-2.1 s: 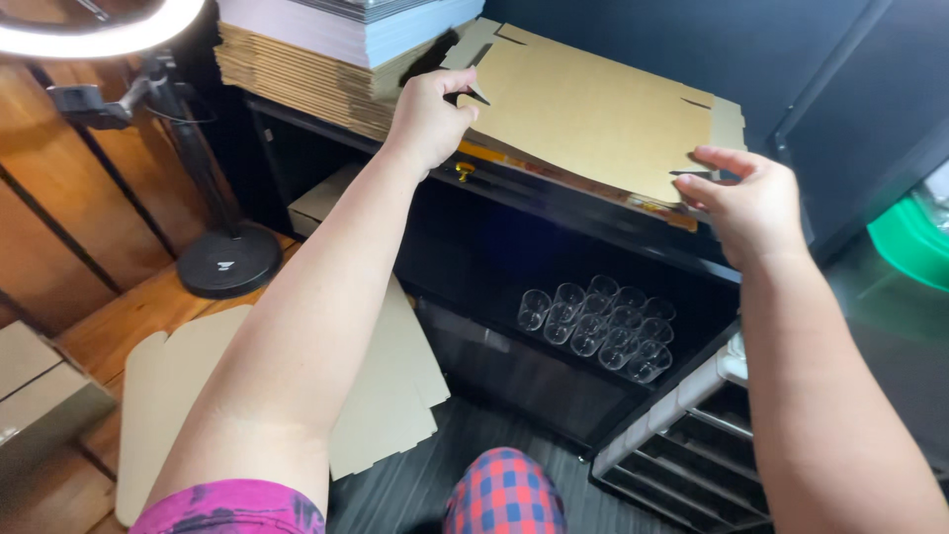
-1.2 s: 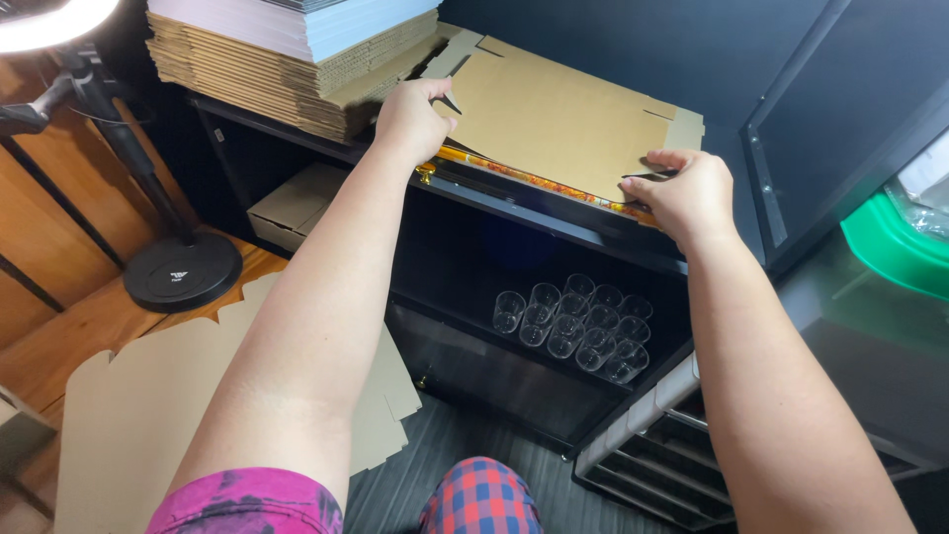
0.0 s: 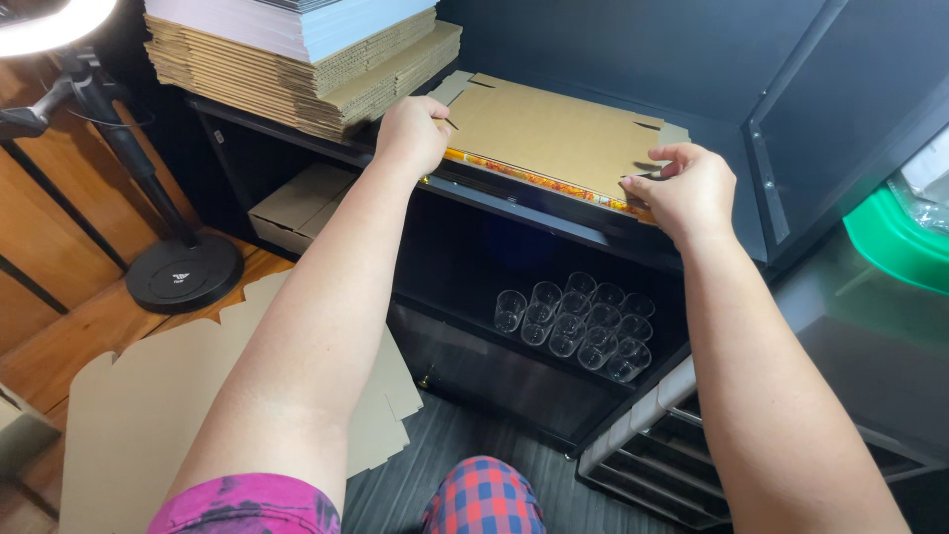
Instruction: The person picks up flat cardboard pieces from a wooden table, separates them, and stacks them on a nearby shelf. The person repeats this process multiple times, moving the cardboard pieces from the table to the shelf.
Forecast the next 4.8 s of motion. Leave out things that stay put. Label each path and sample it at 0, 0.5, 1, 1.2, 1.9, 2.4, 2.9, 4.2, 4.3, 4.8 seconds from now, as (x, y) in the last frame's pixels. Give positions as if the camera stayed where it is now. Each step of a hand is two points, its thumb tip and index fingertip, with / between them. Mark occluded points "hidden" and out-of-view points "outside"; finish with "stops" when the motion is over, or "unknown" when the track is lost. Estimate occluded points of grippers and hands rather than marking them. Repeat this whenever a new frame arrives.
flat brown cardboard box blank: (552, 135) (553, 135) (553, 133) (553, 132) (553, 135) (554, 134) (553, 136) (289, 181) stops
left hand: (440, 126)/(447, 113) (443, 131)/(447, 118) (445, 131)/(448, 121) (447, 134)/(450, 124) (445, 136)/(448, 128) (442, 134)/(449, 137) (455, 145)/(453, 135) (340, 267)/(341, 257) (306, 325)/(303, 313) (116, 508)/(46, 509)
right hand: (621, 179)/(650, 158) (626, 185)/(655, 155) (627, 186)/(654, 157) (627, 186)/(652, 157) (628, 186)/(649, 157) (628, 187)/(619, 175) (631, 183)/(619, 179) (556, 200)/(561, 209) (502, 240)/(504, 234) (336, 381)/(332, 362)

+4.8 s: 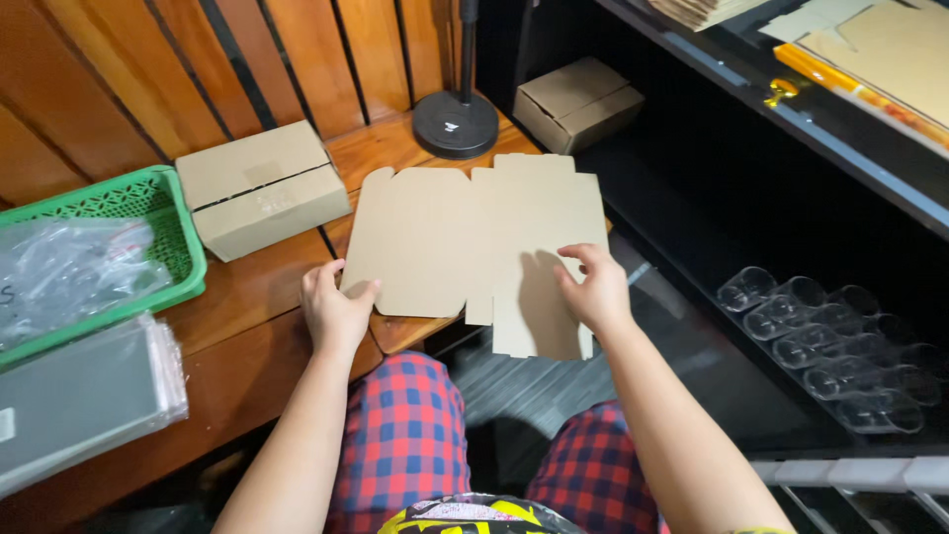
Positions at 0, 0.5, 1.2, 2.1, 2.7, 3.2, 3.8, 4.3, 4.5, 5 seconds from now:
flat brown cardboard box blank: (477, 249) (477, 249) (472, 242) (466, 238) (476, 233) (544, 212) (570, 241) (556, 227) (534, 199) (488, 180)
left hand: (375, 285)/(340, 263) (374, 291)/(339, 268) (358, 288)/(343, 273) (348, 258)/(341, 255) (338, 217)/(404, 196) (508, 262)/(515, 251) (511, 255)/(490, 245) (523, 231)/(508, 228) (514, 218)/(496, 212) (503, 218)/(476, 211)
right hand: (558, 270)/(562, 252) (497, 278)/(516, 256) (497, 279)/(517, 256) (499, 278)/(518, 256) (498, 298)/(501, 268) (498, 301)/(508, 290) (514, 281)/(544, 269) (521, 284)/(543, 274) (553, 278)/(572, 275) (552, 272)/(579, 264)

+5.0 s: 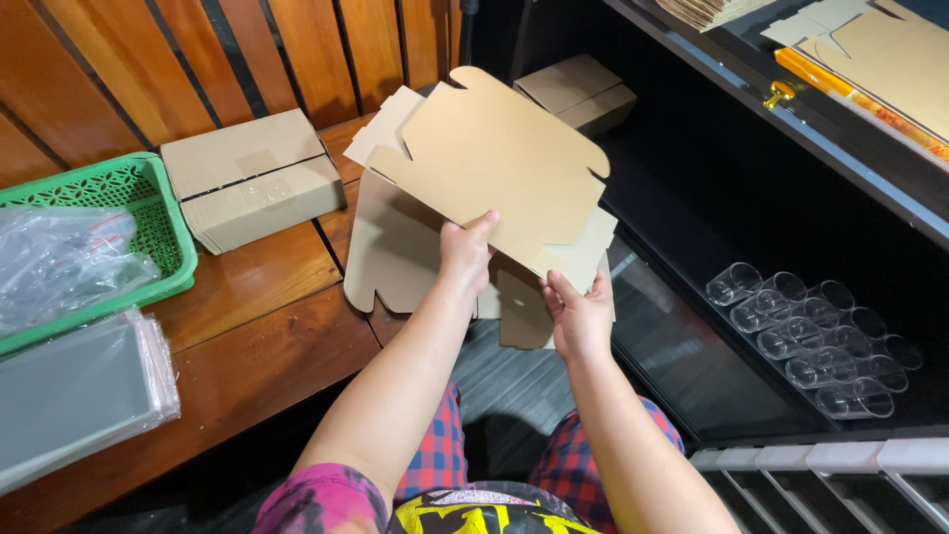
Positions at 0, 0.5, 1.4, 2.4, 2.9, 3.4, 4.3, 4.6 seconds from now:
flat brown cardboard box blank: (489, 175) (492, 194) (506, 198) outside outside outside outside outside
left hand: (501, 214)/(472, 206) (425, 206)/(415, 198) (386, 225)/(373, 208) (732, 20)/(726, 21) (833, 4)/outside (817, 13)/(834, 11) (812, 49)/(828, 22) (811, 50)/(826, 26)
right hand: (551, 268)/(577, 260) (568, 268)/(601, 253) (610, 268)/(639, 244) outside outside outside outside outside

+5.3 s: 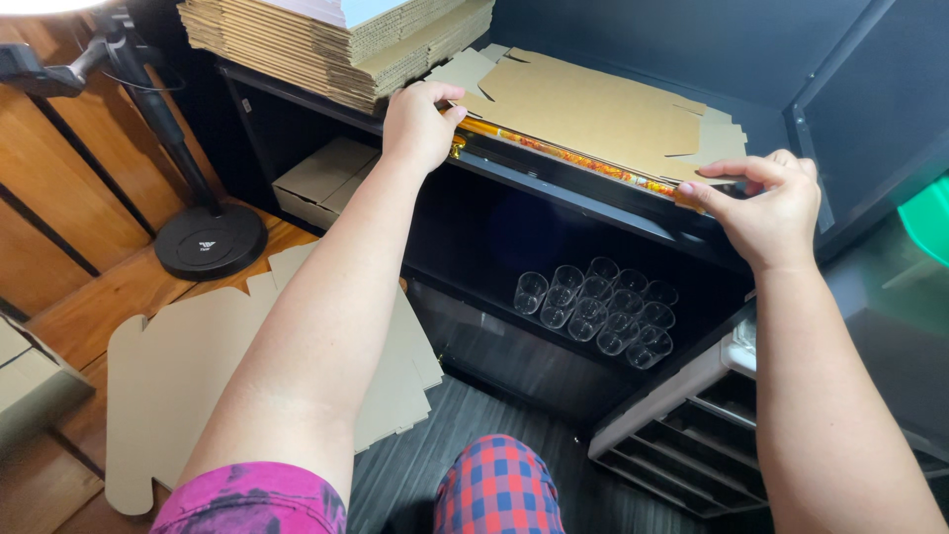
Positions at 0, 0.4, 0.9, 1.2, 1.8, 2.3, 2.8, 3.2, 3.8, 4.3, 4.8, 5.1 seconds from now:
flat brown cardboard box blank: (583, 113) (582, 112) (582, 113) (584, 114) (348, 129) stops
flat brown cardboard box blank: (259, 374) (259, 374) (259, 374) (259, 374) (259, 374) (259, 374) (259, 374) (259, 374) (123, 419) (121, 419) (114, 419) (111, 420)
left hand: (460, 106)/(462, 92) (458, 105)/(460, 90) (459, 108)/(461, 96) (458, 110)/(458, 94) (395, 234)/(394, 216) (187, 400)/(163, 394) (170, 449)/(101, 453) (162, 454)/(106, 454) (172, 494)/(98, 470) (155, 492)/(107, 477) (151, 454)/(105, 453) (143, 452)/(100, 454)
right hand: (681, 186)/(708, 165) (681, 185)/(708, 163) (682, 187)/(706, 170) (680, 188)/(707, 176) (743, 153)/(746, 174) (446, 266)/(454, 271) (322, 384)/(318, 357) (294, 400)/(302, 354) stops

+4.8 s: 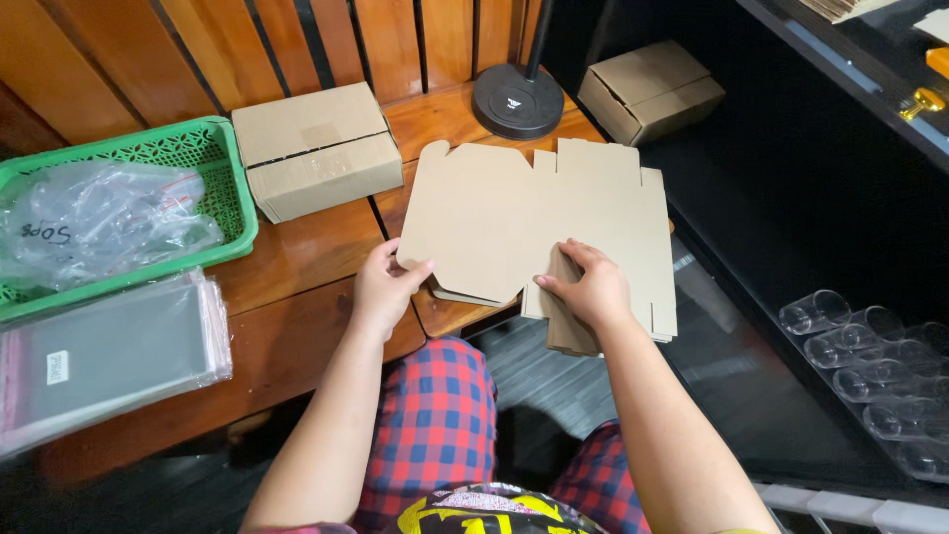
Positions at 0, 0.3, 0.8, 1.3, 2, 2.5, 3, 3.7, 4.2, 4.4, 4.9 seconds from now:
flat brown cardboard box blank: (534, 233) (535, 233) (536, 234) (541, 226) (592, 226) (642, 220) (627, 248) (625, 248) (624, 242) (609, 245) (580, 296)
left hand: (438, 261)/(403, 241) (437, 256)/(401, 240) (431, 266)/(399, 242) (392, 214)/(415, 215) (575, 223)/(565, 209) (577, 266)/(553, 239) (578, 284)/(553, 265) (578, 263)/(554, 248) (572, 269)/(557, 225) (552, 266)/(549, 219) (519, 284)/(544, 239)
right hand: (540, 280)/(562, 245) (539, 280)/(563, 244) (540, 279)/(563, 244) (546, 273)/(561, 246) (659, 227)/(641, 212) (819, 260)/(750, 233) (692, 290)/(713, 269) (685, 298)/(707, 280) (685, 293)/(704, 276) (691, 285)/(709, 270) (696, 287)/(692, 271)

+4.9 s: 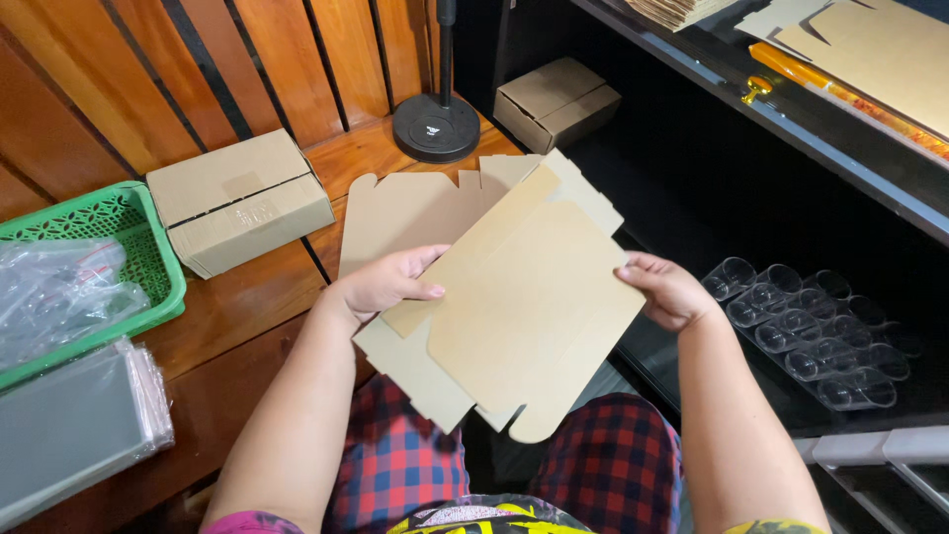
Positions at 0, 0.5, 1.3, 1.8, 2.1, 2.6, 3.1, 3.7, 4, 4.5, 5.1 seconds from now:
flat brown cardboard box blank: (512, 297) (495, 266) (500, 249) (495, 253) (498, 253) (497, 250) (527, 202) (943, 92) outside outside outside
left hand: (450, 295)/(469, 250) (367, 217)/(413, 213) (437, 280)/(412, 246) (424, 281)/(396, 247) (425, 287)/(419, 259) (418, 290)/(409, 256) (402, 247)/(382, 196) (719, 98)/(713, 27) (799, 35)/outside (820, 3)/outside (815, 25)/outside
right hand: (618, 272)/(614, 259) (590, 280)/(593, 269) (571, 279)/(583, 273) (559, 303)/(592, 273) (556, 312)/(568, 280) (563, 308)/(578, 269) (608, 297)/(638, 241) outside outside outside outside

